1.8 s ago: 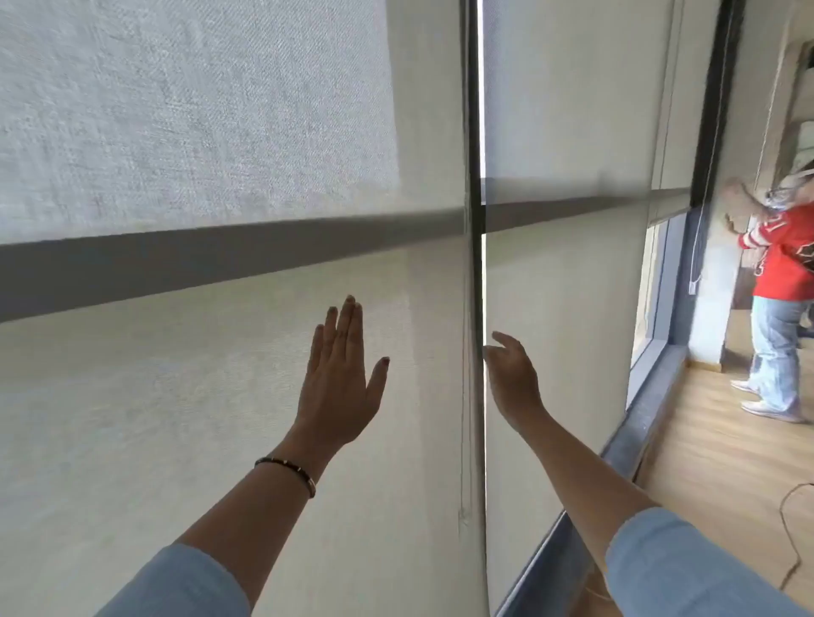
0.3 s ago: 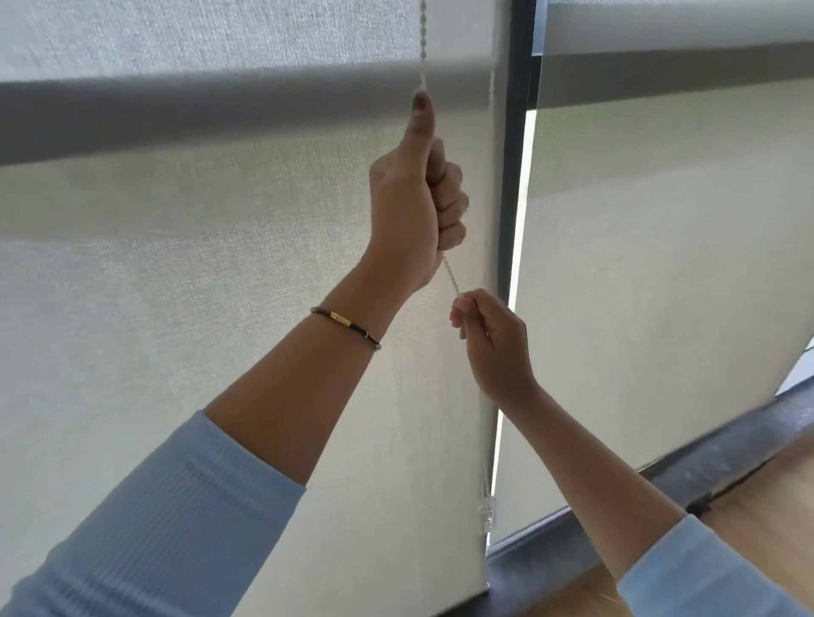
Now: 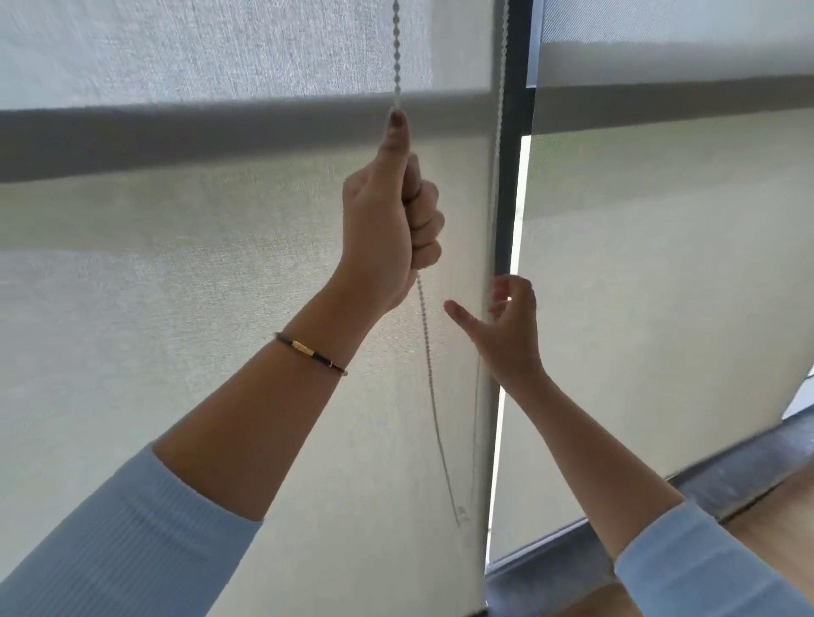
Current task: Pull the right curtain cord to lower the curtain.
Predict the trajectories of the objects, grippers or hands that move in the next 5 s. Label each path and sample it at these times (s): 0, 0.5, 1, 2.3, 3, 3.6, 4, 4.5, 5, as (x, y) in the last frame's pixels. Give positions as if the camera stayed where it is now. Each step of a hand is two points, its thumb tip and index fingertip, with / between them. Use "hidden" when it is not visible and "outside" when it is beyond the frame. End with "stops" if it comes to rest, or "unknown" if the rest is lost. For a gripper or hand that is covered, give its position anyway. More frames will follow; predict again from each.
white beaded cord loop: (420, 280) (369, 320) (442, 258) (396, 207) (442, 211) (395, 221) (389, 216) (403, 203) (414, 217)
grey fabric roller blind: (235, 254) (235, 254) (202, 245) (125, 186) (172, 194) (155, 140) (152, 97) (156, 57) (154, 14)
left hand: (398, 126)/(392, 197) (365, 219)/(348, 204) outside/(472, 45) outside (448, 304)/(437, 352) outside (383, 175)/(385, 229) (408, 327)/(394, 370) (416, 391)/(396, 432)
right hand: (449, 307)/(487, 288) (481, 271)/(471, 306) (435, 391)/(438, 422) (406, 284)/(399, 291) outside (408, 367)/(402, 377) (414, 342)/(393, 328) outside (415, 87)/(395, 58)

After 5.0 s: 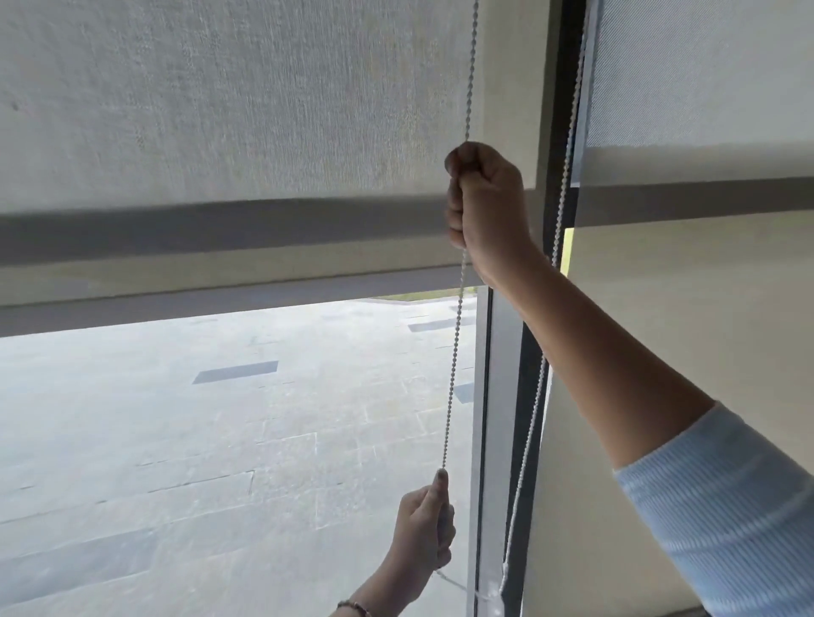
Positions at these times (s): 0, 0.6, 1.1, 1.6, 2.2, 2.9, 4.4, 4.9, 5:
white beaded cord loop: (459, 305) (465, 331) (451, 248) (455, 252) (450, 257) (468, 285) (491, 290) (494, 296) (497, 299)
grey fabric roller blind: (267, 153) (273, 135) (284, 114) (287, 117) (277, 112) (277, 112) (286, 90) (285, 74) (285, 74)
left hand: (449, 473)/(427, 515) (425, 153)/(471, 172) (449, 104)/(465, 127) (449, 103)/(465, 132) (444, 186)/(467, 196) (484, 211)/(500, 226) (466, 211)/(484, 219) (481, 199)/(498, 207) (480, 205)/(498, 209)
right hand: (468, 197)/(454, 179) (464, 228)/(453, 253) (449, 273)/(442, 299) (450, 281)/(443, 303) (453, 279)/(430, 295) (463, 301)/(448, 328) (494, 318)/(481, 344) (494, 330)/(487, 358) (497, 326)/(489, 355)

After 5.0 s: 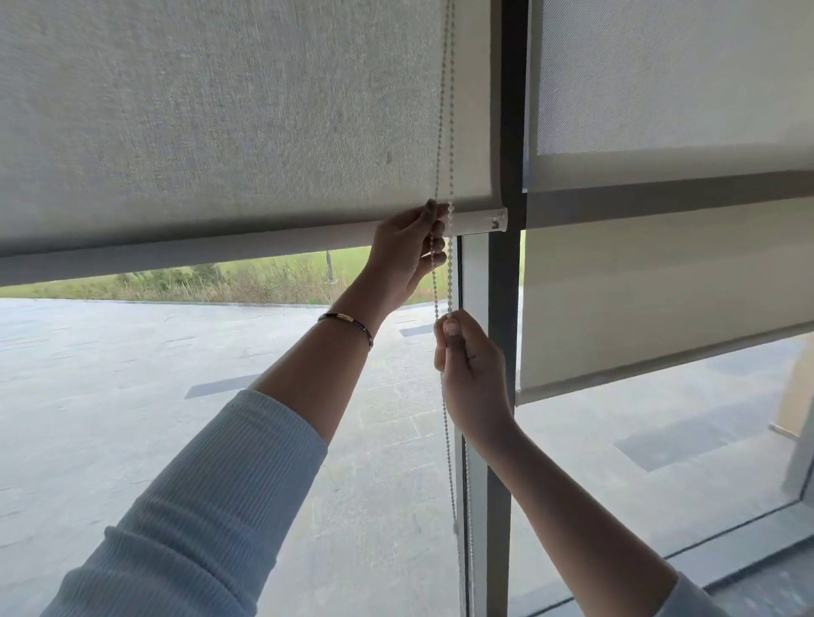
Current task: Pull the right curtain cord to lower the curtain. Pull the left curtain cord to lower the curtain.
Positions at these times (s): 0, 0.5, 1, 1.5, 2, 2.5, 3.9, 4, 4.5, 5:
white beaded cord loop: (449, 299) (425, 289) hidden hidden hidden hidden hidden hidden hidden hidden
left hand: (436, 215)/(452, 218) (367, 237)/(355, 209) outside unknown
right hand: (450, 322)/(442, 348) (424, 299)/(446, 255) (110, 317)/(129, 254) outside unknown

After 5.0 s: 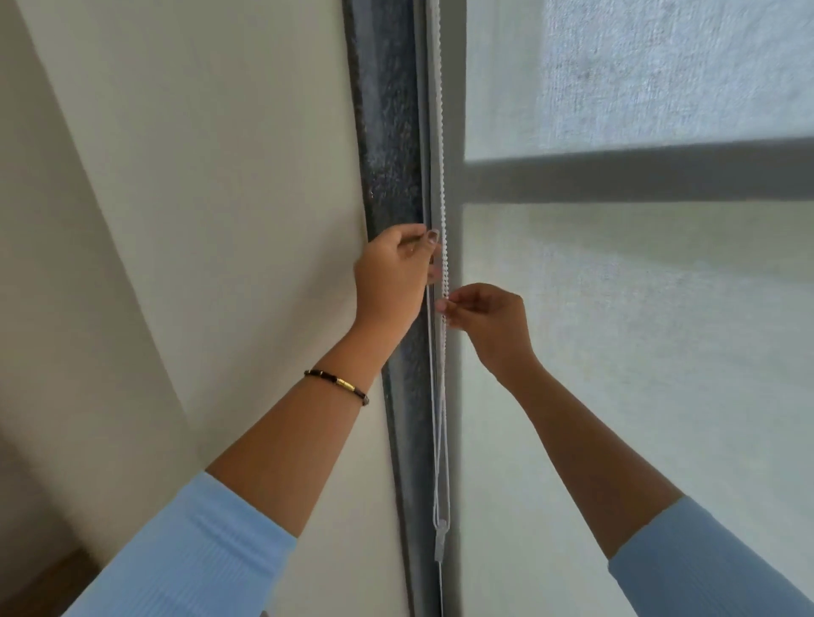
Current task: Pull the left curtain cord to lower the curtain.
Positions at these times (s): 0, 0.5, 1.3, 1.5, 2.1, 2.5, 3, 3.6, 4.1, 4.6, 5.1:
white beaded cord loop: (444, 280) (479, 326) (560, 548) (486, 562) (321, 512) (385, 480) (345, 338) (459, 376) (425, 357) (372, 424) (428, 423)
grey fabric roller blind: (630, 299) (630, 299) (630, 299) (630, 299) outside outside (788, 377) outside (808, 281) outside outside
left hand: (429, 236)/(425, 232) (492, 207)/(518, 255) outside/(500, 34) outside/(416, 48) (304, 260)/(290, 385) outside outside/(392, 35) (471, 480)/(447, 583) outside (397, 419)/(388, 495) (474, 594)/outside
right hand: (431, 307)/(443, 305) (492, 359)/(469, 375) (567, 545)/outside (500, 574)/outside (607, 331)/(637, 278) (380, 49)/(318, 106) (380, 380)/(352, 433) (458, 122)/(390, 145) (427, 509)/(415, 541) (518, 350)/(465, 338) (428, 196)/(395, 244)

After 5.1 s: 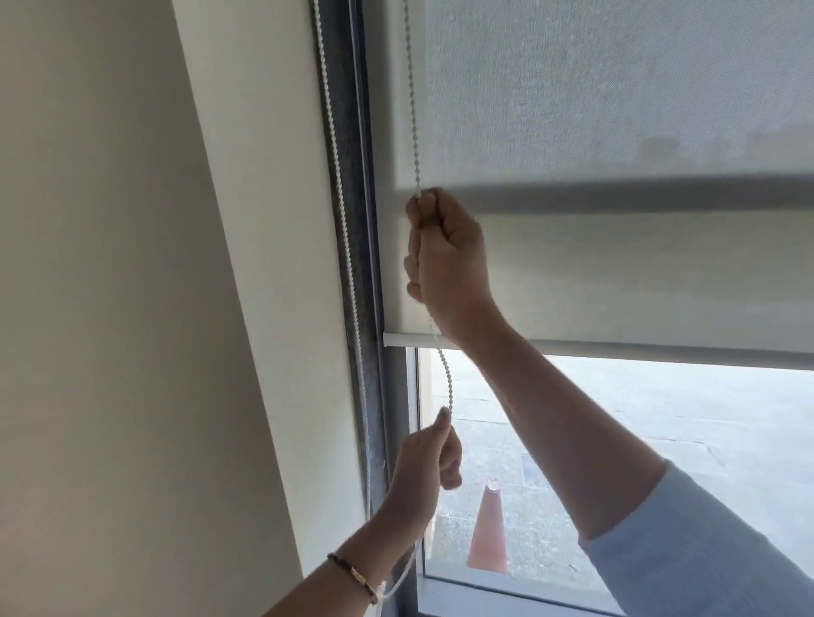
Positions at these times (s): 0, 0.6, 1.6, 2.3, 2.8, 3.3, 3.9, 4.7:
white beaded cord loop: (430, 318) (405, 282) (429, 317) (417, 265) (417, 228) (423, 226) (418, 231) (377, 257)
grey fabric roller blind: (598, 178) (618, 126) (661, 74) (679, 49) (681, 42) stops
left hand: (455, 412)/(450, 467) outside/(401, 43) (417, 170)/(412, 238) (409, 223)/(404, 286) (424, 229)/(423, 294) (430, 236)/(431, 298) (428, 244)/(425, 304) (375, 255)/(379, 324)
right hand: (422, 210)/(416, 230) (425, 393)/(419, 409) (444, 500)/(436, 514) (437, 160)/(404, 147) (417, 126)/(395, 137) (419, 130)/(398, 142) (418, 135)/(397, 150) (365, 266)/(371, 265)

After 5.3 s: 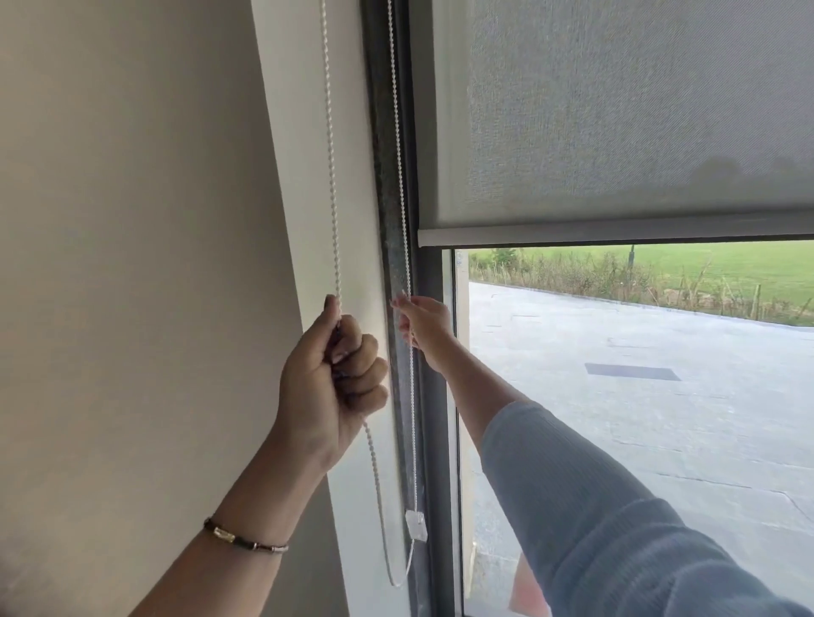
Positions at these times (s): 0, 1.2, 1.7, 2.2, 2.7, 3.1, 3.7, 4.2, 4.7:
white beaded cord loop: (338, 295) (411, 286) (422, 300) (431, 307) (420, 300) (418, 287) (422, 282) (423, 274) (424, 272)
grey fabric roller blind: (617, 121) (679, 118) (678, 115) (680, 118) (687, 118) (686, 119) (688, 104) (684, 110) (684, 110)
left hand: (337, 300)/(337, 362) (410, 286)/(419, 340) (428, 308)/(433, 361) (438, 315)/(439, 370) (425, 304)/(428, 356) (423, 290)/(425, 342) (424, 285)/(423, 336) (431, 277)/(452, 283) (429, 281)/(453, 288)
right hand: (395, 293)/(396, 309) (468, 313)/(455, 316) (469, 292)/(455, 296) (473, 293)/(458, 296) (475, 310)/(463, 311) (477, 315)/(466, 318) (479, 316)/(468, 319) (484, 310)/(475, 318) (492, 322)/(477, 325)

